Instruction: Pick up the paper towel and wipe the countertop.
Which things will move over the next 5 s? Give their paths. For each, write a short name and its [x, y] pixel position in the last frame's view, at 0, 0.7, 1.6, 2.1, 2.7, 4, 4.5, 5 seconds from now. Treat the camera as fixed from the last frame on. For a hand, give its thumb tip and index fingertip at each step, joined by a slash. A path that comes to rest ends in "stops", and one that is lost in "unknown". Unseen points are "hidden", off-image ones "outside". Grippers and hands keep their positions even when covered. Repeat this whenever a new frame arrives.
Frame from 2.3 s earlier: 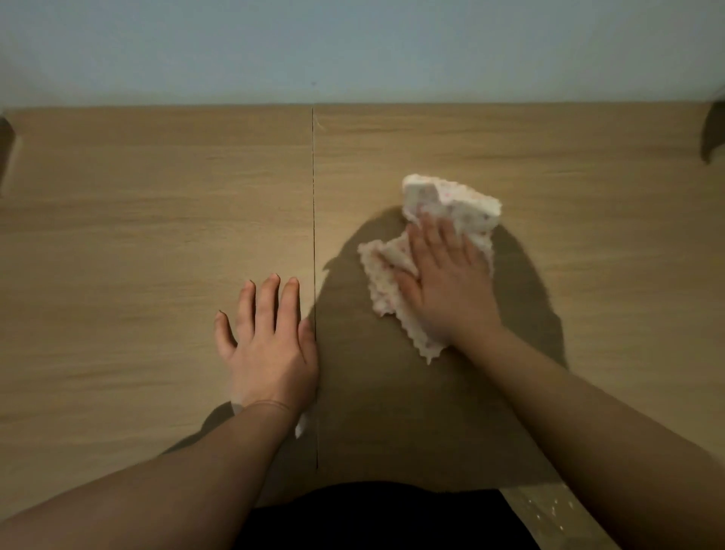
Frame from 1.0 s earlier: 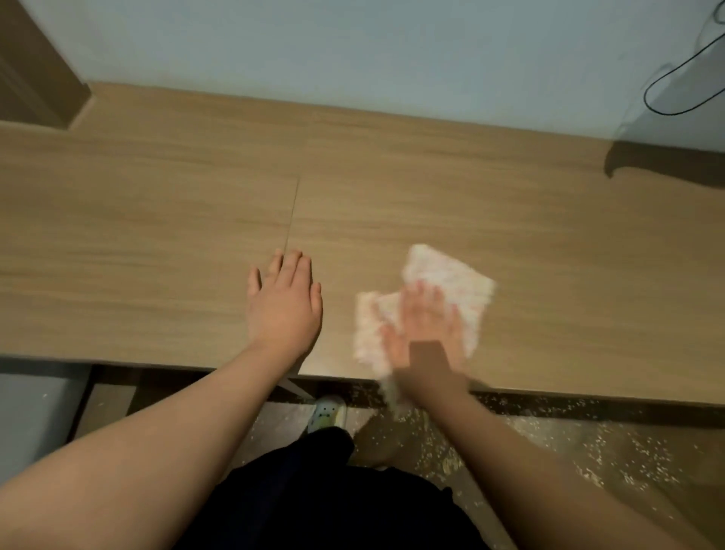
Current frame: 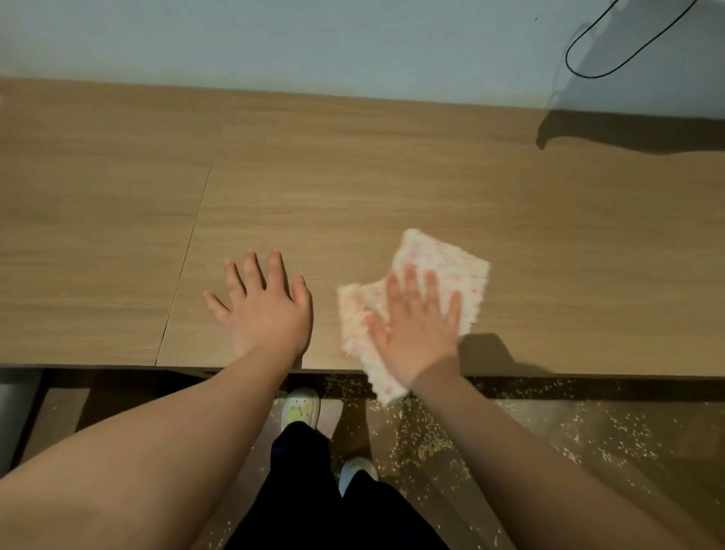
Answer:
white cloth with colorful dots: [412, 311] [442, 228] [465, 177] [445, 126] [469, 128] [370, 290] [436, 308] [502, 317]
left hand: [294, 274]/[272, 245] [296, 279]/[276, 262] [326, 185]/[312, 161] [318, 188]/[309, 163] [319, 189]/[310, 162] [332, 235]/[338, 208] [365, 259]/[357, 224] [410, 265]/[376, 232]
right hand: [373, 305]/[397, 263] [408, 228]/[427, 200] [440, 178]/[453, 154] [421, 121]/[441, 104] [440, 125]/[459, 111] [341, 294]/[345, 255] [409, 321]/[411, 279] [472, 334]/[469, 285]

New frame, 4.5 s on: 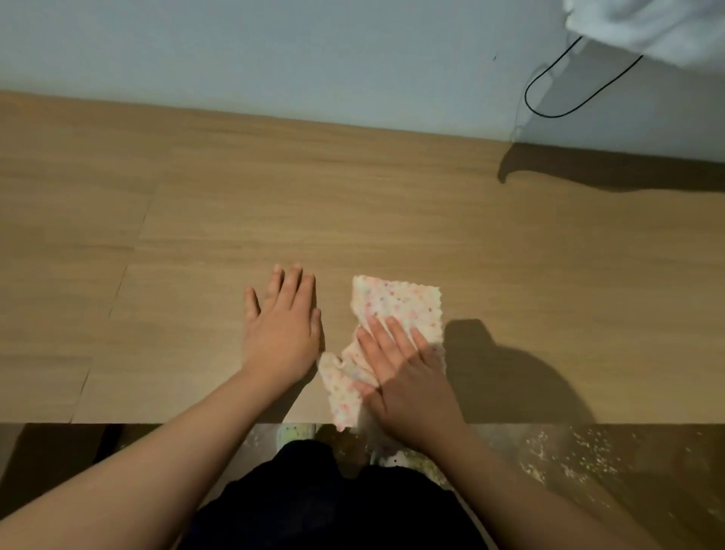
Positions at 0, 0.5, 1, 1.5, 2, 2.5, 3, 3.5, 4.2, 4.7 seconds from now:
white cloth with colorful dots: [387, 354] [452, 365] [444, 351] [459, 303] [452, 209] [434, 158] [444, 227] [461, 305] [541, 322] [554, 345]
left hand: [315, 300]/[309, 262] [363, 307]/[330, 270] [365, 303]/[330, 271] [365, 303]/[329, 270] [374, 306]/[330, 273] [368, 308]/[327, 283] [370, 308]/[327, 283] [375, 307]/[329, 274] [364, 306]/[328, 274] [367, 309]/[358, 287]
right hand: [358, 368]/[364, 321] [421, 384]/[420, 331] [417, 373]/[410, 315] [432, 305]/[437, 261] [429, 211]/[440, 183] [411, 154]/[421, 132] [426, 233]/[428, 197] [442, 314]/[442, 274] [502, 328]/[541, 285] [519, 341]/[551, 314]

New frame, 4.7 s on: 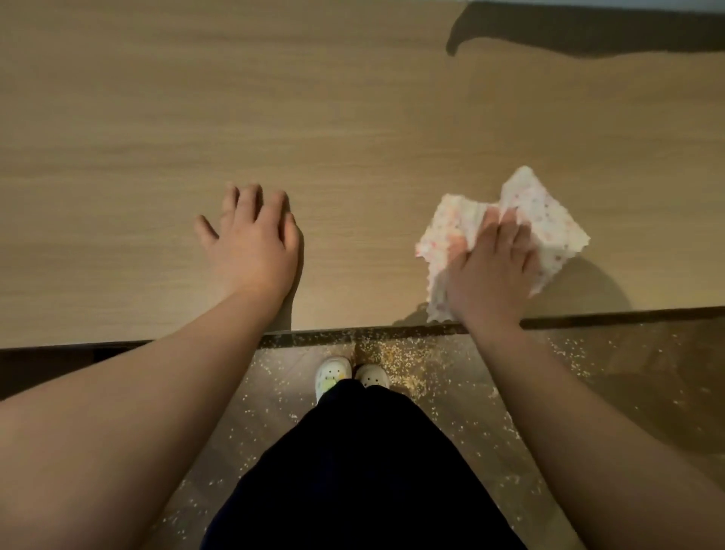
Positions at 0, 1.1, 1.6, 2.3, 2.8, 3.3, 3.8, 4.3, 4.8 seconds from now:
white cloth with colorful dots: [496, 240] [507, 250] [502, 118] [490, 37] [516, 219] [544, 244] [572, 243] [594, 220] [541, 99]
left hand: [283, 214]/[276, 192] [393, 188]/[380, 167] [399, 192]/[378, 164] [398, 194]/[372, 170] [397, 190]/[377, 156] [396, 189]/[378, 158] [409, 188]/[389, 154] [447, 156]/[422, 125] [453, 152]/[423, 123]
right hand: [458, 239]/[495, 207] [472, 272]/[483, 216] [459, 116]/[497, 87] [451, 43]/[482, 37] [485, 218]/[490, 188] [500, 240]/[509, 190] [532, 227]/[548, 182] [569, 193]/[601, 158] [511, 70]/[549, 55]

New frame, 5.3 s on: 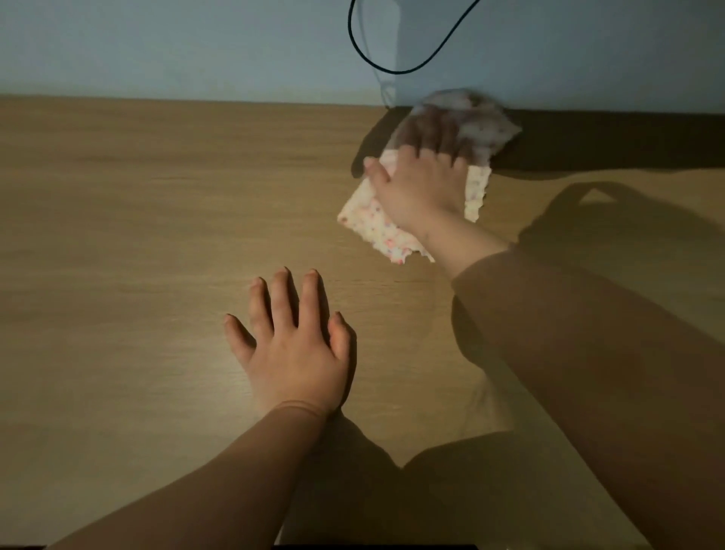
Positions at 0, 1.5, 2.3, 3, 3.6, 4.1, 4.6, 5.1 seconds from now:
white cloth with colorful dots: [431, 177] [591, 415] [488, 471] [594, 442] [576, 358] [542, 197] [521, 188] [547, 194]
left hand: [333, 313]/[309, 269] [364, 341]/[373, 305] [379, 376]/[372, 323] [444, 320]/[418, 274] [444, 312]/[407, 268] [447, 317]/[405, 274] [442, 318]/[403, 279] [447, 317]/[404, 272]
right hand: [373, 155]/[408, 137] [548, 385]/[573, 336] [431, 468]/[439, 400] [524, 443]/[551, 369] [532, 327]/[566, 273] [515, 168]/[558, 147] [476, 168]/[527, 135] [512, 168]/[551, 143]

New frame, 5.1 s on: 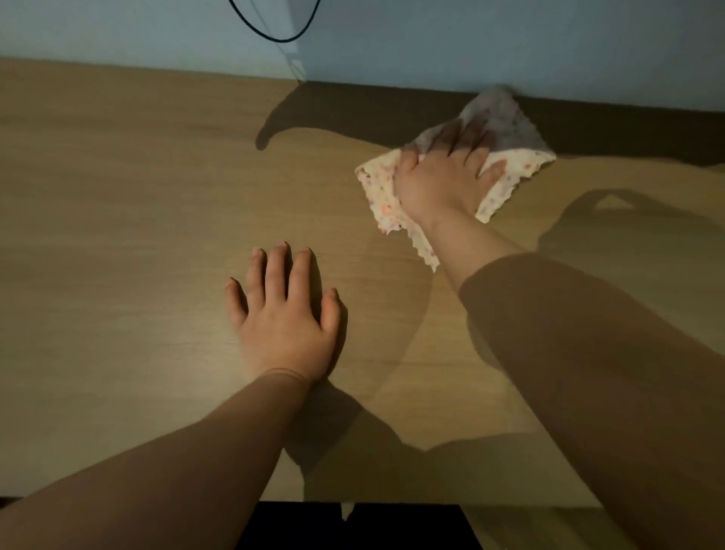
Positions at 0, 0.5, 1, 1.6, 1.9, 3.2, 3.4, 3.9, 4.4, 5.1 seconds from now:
white cloth with colorful dots: [453, 175] [436, 357] [500, 379] [599, 402] [490, 389] [509, 156] [507, 229] [505, 301] [598, 389] [655, 384]
left hand: [330, 286]/[301, 244] [325, 284]/[301, 243] [326, 292]/[311, 253] [380, 295]/[349, 254] [389, 279]/[345, 242] [384, 278]/[341, 244] [385, 277]/[342, 242] [383, 285]/[354, 247] [420, 365]/[388, 315] [428, 367]/[394, 315]
right hand: [416, 147]/[459, 125] [386, 348]/[431, 297] [453, 360]/[495, 310] [565, 359]/[614, 327] [445, 379]/[463, 321] [468, 146]/[506, 143] [458, 221]/[498, 181] [460, 270]/[498, 245] [556, 363]/[568, 313] [609, 351]/[620, 304]

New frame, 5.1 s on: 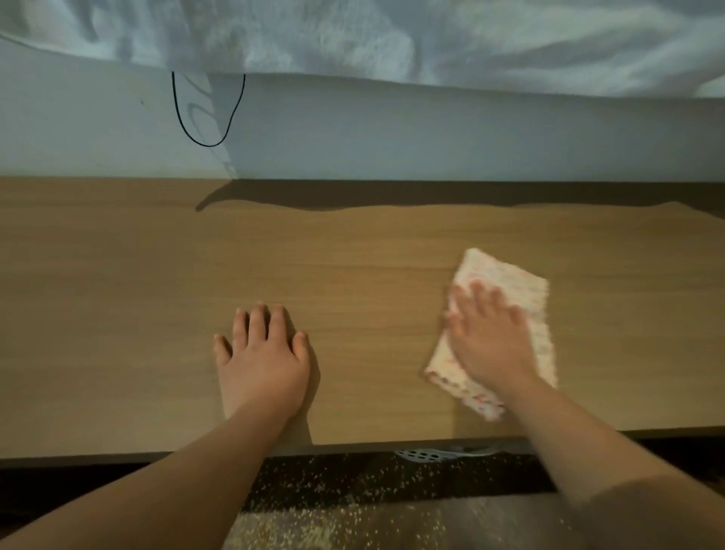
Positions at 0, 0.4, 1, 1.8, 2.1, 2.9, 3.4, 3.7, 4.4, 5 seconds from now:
white cloth with colorful dots: [496, 333] [376, 323] [381, 280] [425, 341] [417, 353] [477, 328] [448, 207] [448, 225] [447, 276] [579, 371]
left hand: [299, 324]/[276, 293] [298, 323]/[275, 293] [296, 323]/[274, 292] [297, 325]/[277, 295] [303, 325]/[292, 291] [368, 257]/[356, 239] [368, 247]/[354, 225] [369, 248]/[355, 224] [366, 251]/[358, 236] [399, 310]/[373, 278]
right hand: [448, 307]/[455, 278] [334, 309]/[329, 275] [342, 268]/[342, 241] [371, 319]/[385, 280] [365, 337]/[371, 294] [438, 301]/[451, 272] [423, 187]/[452, 184] unknown

